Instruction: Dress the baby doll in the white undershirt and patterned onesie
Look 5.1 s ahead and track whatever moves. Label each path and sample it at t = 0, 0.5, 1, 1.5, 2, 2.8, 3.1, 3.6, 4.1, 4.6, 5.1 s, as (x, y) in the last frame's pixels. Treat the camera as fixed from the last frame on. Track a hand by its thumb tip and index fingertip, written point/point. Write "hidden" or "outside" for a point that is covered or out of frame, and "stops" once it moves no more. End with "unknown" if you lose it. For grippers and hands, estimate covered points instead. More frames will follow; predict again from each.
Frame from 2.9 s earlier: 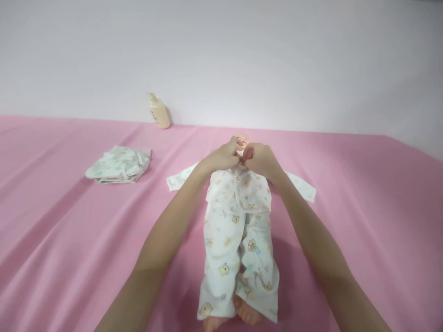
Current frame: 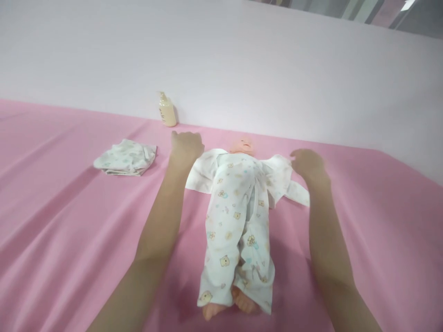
patterned baby pants: (237, 231) (238, 231) (240, 244) (240, 252) (238, 254) (242, 293) (242, 291) (243, 313) outside outside hidden
white buttoned baby shirt: (267, 175) (209, 171) stops
right hand: (291, 161)/(287, 160) (244, 170)/(245, 160) (244, 210)/(248, 190) (247, 222)/(251, 213) (247, 258)/(252, 232) (243, 324)/(258, 270) (244, 319)/(257, 272) outside/(245, 311) outside outside unknown

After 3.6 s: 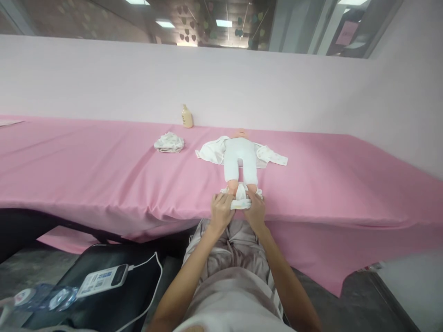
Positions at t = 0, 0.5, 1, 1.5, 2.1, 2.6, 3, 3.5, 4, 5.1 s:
patterned baby pants: (241, 197) (241, 201) (239, 212) (240, 289) (251, 243) (243, 242) (244, 242) (238, 238) stops
left hand: (232, 201)/(234, 201) (233, 211)/(235, 196) (232, 220)/(236, 218) unknown
right hand: (241, 198)/(242, 193) (246, 205)/(248, 191) (255, 222)/(244, 209) (299, 281)/(288, 285) unknown

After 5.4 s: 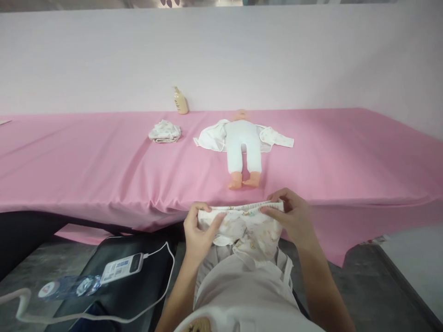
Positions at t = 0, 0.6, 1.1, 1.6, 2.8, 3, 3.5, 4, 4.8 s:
patterned baby pants: (246, 229) (242, 229) (242, 229) (254, 230) (256, 226) (258, 227) (281, 195) (267, 192) (283, 192)
left hand: (219, 213)/(209, 214) (227, 218)/(215, 237) (244, 235)/(230, 249) (257, 247)/(249, 249) (243, 225)/(241, 212) (246, 226)/(240, 206) (262, 223)/(259, 210) (240, 220)/(241, 212) (264, 253)/(265, 232)
right hand: (261, 207)/(273, 204) (257, 209)/(261, 219) (248, 226)/(251, 225) (255, 216)/(261, 216) (267, 220)/(266, 203) (264, 219)/(263, 197) (270, 189)/(261, 179) (282, 158)/(290, 118) (316, 130)/(303, 119)

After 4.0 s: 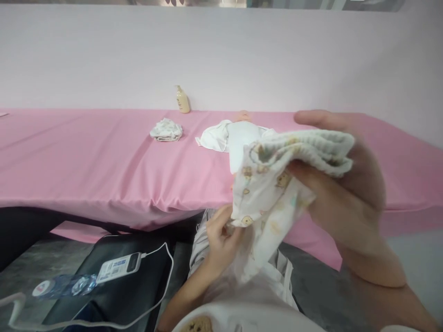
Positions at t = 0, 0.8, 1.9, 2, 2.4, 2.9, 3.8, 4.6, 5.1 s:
baby doll: (243, 136) (243, 136) (243, 136) (243, 136) (243, 136) (243, 136) (241, 142) (245, 137) (252, 133)
patterned baby pants: (273, 194) (287, 194) (156, 147) (152, 150) (155, 149) (155, 150) stops
white buttoned baby shirt: (220, 136) (220, 136) (220, 136) (220, 136) (220, 136) (220, 136) (257, 126) (228, 137) (234, 137)
left hand: (244, 221)/(246, 213) (267, 255)/(268, 234) (150, 149)/(144, 145) (150, 154)/(138, 148) (160, 162)/(157, 156) unknown
right hand: (295, 159)/(307, 120) (323, 133)/(311, 122) (289, 275)/(278, 257) (290, 265)/(280, 250) (289, 250)/(280, 245) (263, 217)/(256, 222) (223, 135)/(221, 131) (234, 124)/(232, 114) (242, 113)/(240, 106)

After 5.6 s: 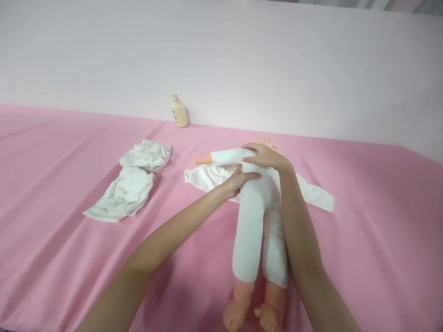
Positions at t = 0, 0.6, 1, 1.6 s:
baby doll: (260, 186) (245, 165) (228, 149) (209, 134)
white buttoned baby shirt: (232, 182) (279, 188) (269, 188) (251, 188)
left hand: (263, 173)/(252, 162) (241, 149)/(236, 134) (219, 131)/(218, 123) (191, 118)/(189, 105)
right hand: (247, 159)/(243, 148) (283, 168)/(281, 160) unknown

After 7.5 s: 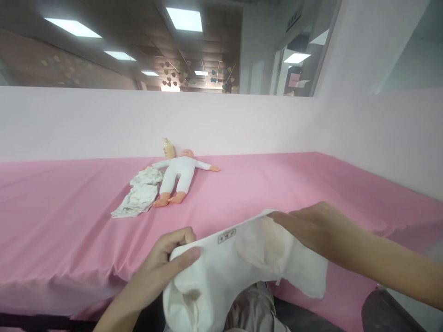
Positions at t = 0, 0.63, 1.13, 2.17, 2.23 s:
white buttoned baby shirt: (239, 267) (229, 232) (234, 235) (226, 243) (227, 236)
left hand: (201, 245)/(185, 261) (181, 211)/(192, 211) (180, 221)/(198, 211) (198, 244)/(201, 251) (198, 239)/(202, 245)
right hand: (298, 227)/(285, 230) (284, 206)/(270, 205) (276, 201)/(259, 204) (252, 220)/(266, 228) (252, 216)/(263, 226)

